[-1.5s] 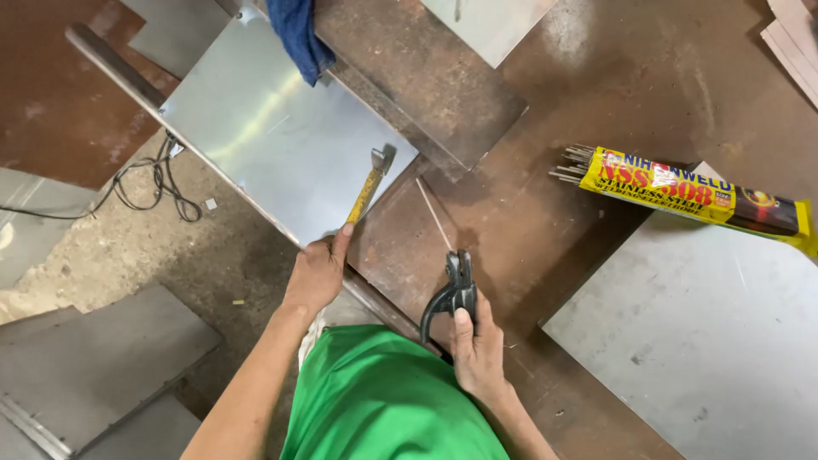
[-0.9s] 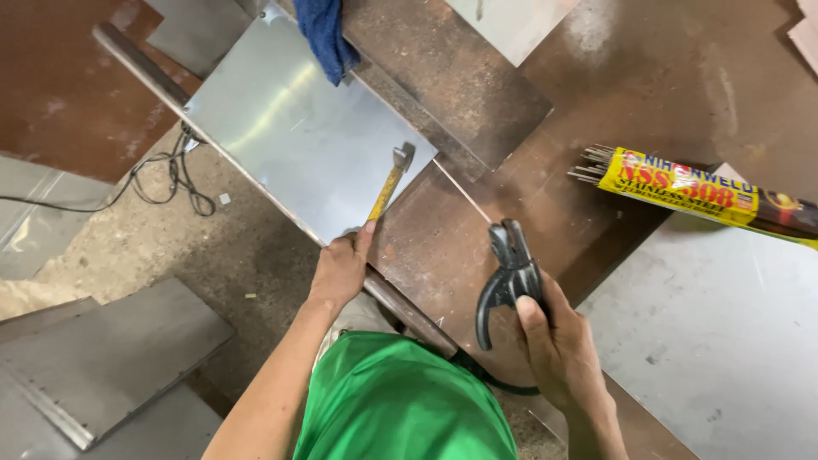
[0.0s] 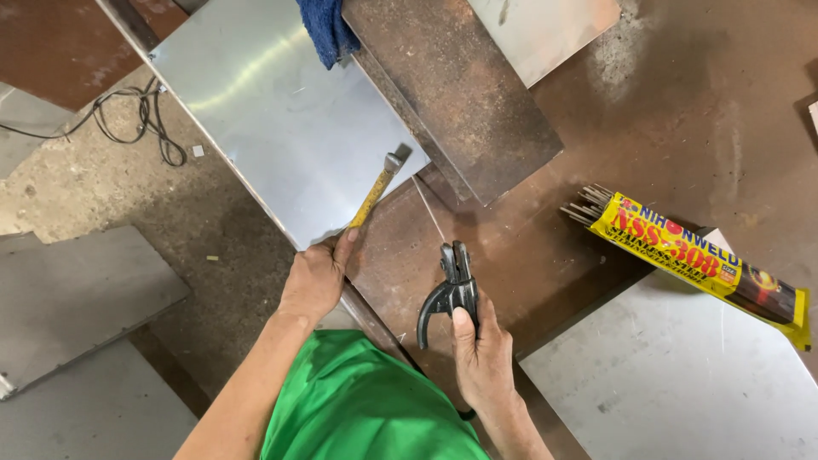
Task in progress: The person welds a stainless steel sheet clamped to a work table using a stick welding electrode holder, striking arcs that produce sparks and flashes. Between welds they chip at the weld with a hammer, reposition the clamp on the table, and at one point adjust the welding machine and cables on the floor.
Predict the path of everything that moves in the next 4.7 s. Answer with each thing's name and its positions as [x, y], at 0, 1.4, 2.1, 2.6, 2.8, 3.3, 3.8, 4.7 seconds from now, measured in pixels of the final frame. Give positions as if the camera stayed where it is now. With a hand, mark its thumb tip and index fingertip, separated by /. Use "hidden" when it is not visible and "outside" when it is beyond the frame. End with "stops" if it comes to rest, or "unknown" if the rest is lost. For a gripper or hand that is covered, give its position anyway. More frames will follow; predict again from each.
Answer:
black electrode holder with welding rod: [460, 296] [460, 292] [461, 292] [463, 296] [464, 294] [461, 293] [467, 298] outside
left hand: [353, 232]/[344, 255] [353, 234]/[346, 254] [353, 234]/[346, 256] [353, 233]/[349, 248] [355, 234]/[347, 247] [354, 237]/[345, 263] [354, 232]/[346, 248] [366, 221]/[354, 238]
right hand: [458, 310]/[464, 287] [458, 307]/[465, 284] [457, 307]/[464, 283] [463, 310]/[470, 285] [462, 309]/[467, 286] [458, 306]/[456, 290] [465, 315]/[468, 292] outside

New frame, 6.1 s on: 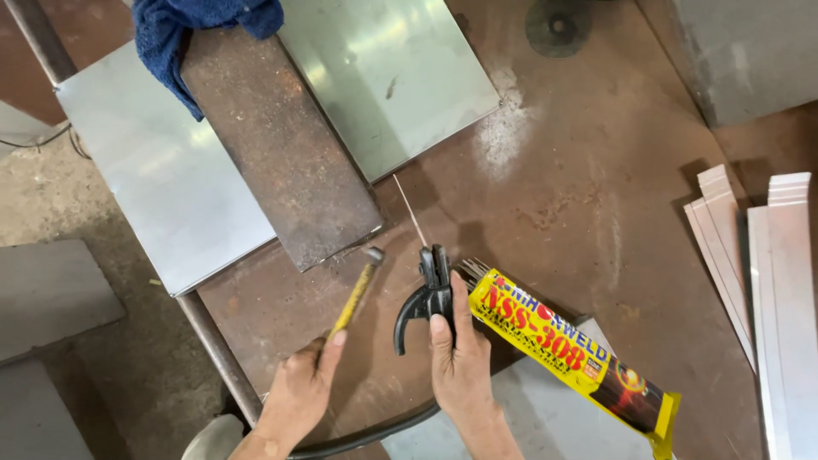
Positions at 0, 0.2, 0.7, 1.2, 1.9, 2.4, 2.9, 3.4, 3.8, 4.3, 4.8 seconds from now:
small hammer with yellow handle: [349, 309] [373, 304] [373, 305] [374, 303] [374, 302] [380, 297] [400, 231] [410, 239] [321, 355] [82, 373] outside
black electrode holder with welding rod: [436, 299] [428, 296] [429, 297] [424, 294] [429, 303] [452, 312] [476, 334] [485, 344] [496, 410] [238, 457] outside
left hand: [337, 336]/[332, 356] [368, 328]/[354, 349] [377, 328]/[361, 356] [372, 326]/[359, 360] [365, 323]/[354, 359] [368, 322]/[367, 330] [410, 257]/[406, 274] [413, 267]/[402, 286] [303, 387]/[290, 384] [64, 407]/[68, 421] outside
right hand: [437, 318]/[456, 276] [427, 314]/[449, 273] [429, 315]/[448, 276] [422, 313]/[443, 272] [427, 321]/[448, 284] [444, 330]/[470, 293] [471, 356]/[502, 317] [480, 361]/[512, 323] [490, 447]/[553, 385] outside/[318, 458] outside

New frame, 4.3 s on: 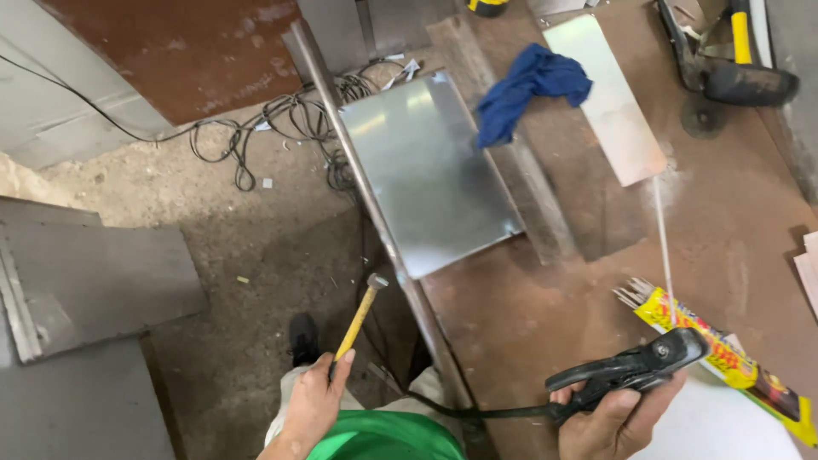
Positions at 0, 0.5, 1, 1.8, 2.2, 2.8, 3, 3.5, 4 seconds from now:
small hammer with yellow handle: [351, 332] [129, 254] [161, 62] outside outside outside [661, 15] [673, 19] outside
black electrode holder with welding rod: [629, 371] [395, 281] [299, 116] outside outside outside outside outside outside
left hand: [347, 357]/[335, 371] [117, 277]/[116, 297] [148, 76]/[148, 103] outside outside outside outside/[657, 7] outside/[667, 0] outside
right hand: [633, 402]/[691, 373] [372, 285]/[446, 271] [287, 114]/[343, 111] outside outside outside outside outside outside

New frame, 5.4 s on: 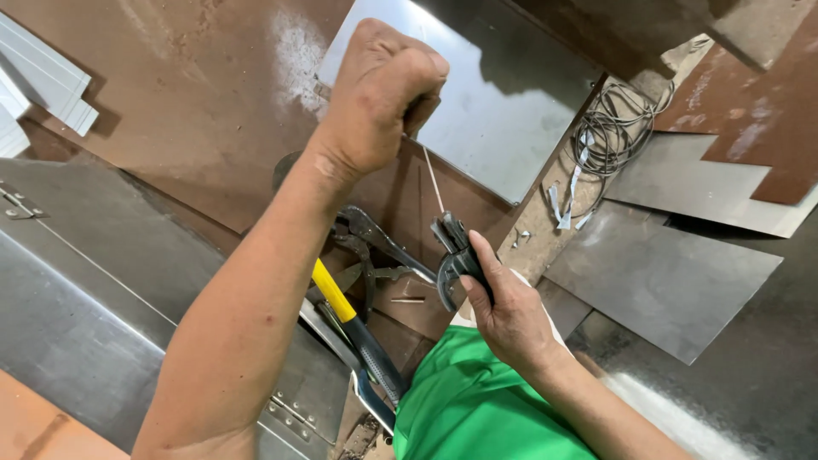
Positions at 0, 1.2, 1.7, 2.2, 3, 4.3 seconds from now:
black electrode holder with welding rod: [465, 261] [454, 268] [444, 268] [449, 257] stops
left hand: [437, 59]/[405, 113] [476, 68]/[467, 113] [446, 52]/[425, 112] [452, 49]/[433, 103] [466, 67]/[455, 86] [464, 68]/[452, 93]
right hand: [465, 283]/[477, 232] [457, 291]/[466, 243] [447, 289]/[456, 240] [451, 279]/[464, 230] stops

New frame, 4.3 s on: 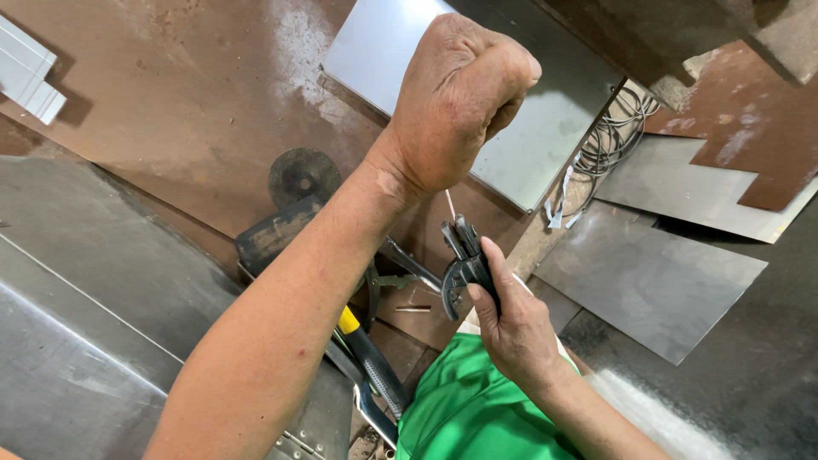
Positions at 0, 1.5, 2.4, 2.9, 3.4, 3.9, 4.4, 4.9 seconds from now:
black electrode holder with welding rod: [472, 267] [476, 265] [478, 268] [480, 271] [476, 270] [478, 274] [520, 303] [647, 305]
left hand: [524, 71]/[503, 97] [523, 62]/[493, 107] [524, 66]/[487, 116] [524, 66]/[482, 113] [529, 71]/[490, 123] [530, 67]/[482, 117] [509, 80]/[472, 144] [349, 228]/[349, 177]
right hand: [472, 290]/[489, 238] [476, 286]/[494, 236] [477, 288]/[495, 240] [479, 292]/[500, 243] [477, 289]/[494, 241] [478, 296]/[495, 247] [524, 325]/[538, 279] [648, 326]/[661, 280]

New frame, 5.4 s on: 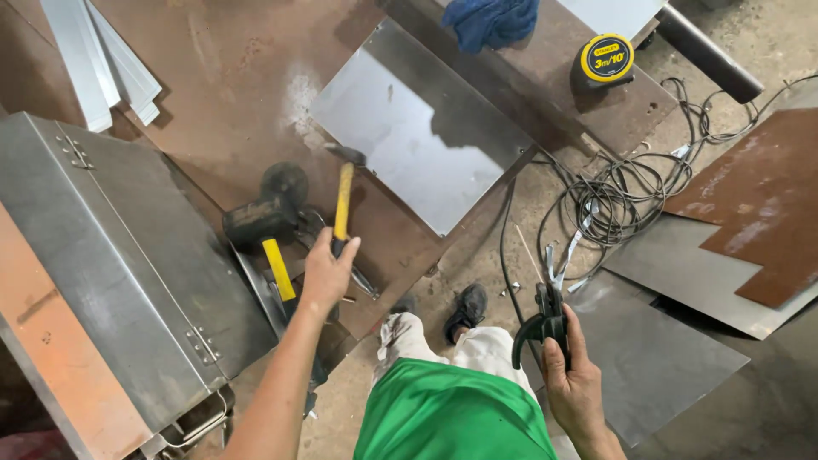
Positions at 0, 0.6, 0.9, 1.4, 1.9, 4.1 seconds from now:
small hammer with yellow handle: [341, 217] [348, 227] [386, 237] [435, 223] [366, 237] [320, 299]
black electrode holder with welding rod: [551, 325] [518, 336] [503, 340] [520, 314] [476, 323] [520, 284]
left hand: [362, 246]/[351, 249] [353, 243]/[344, 252] [388, 250]/[383, 240] [431, 233]/[423, 235] [372, 246]/[363, 245] [446, 409]/[439, 376]
right hand: [547, 343]/[567, 308] [510, 353]/[535, 323] [494, 357]/[524, 326] [515, 336]/[543, 298] [472, 342]/[497, 306] [522, 314]/[542, 266]

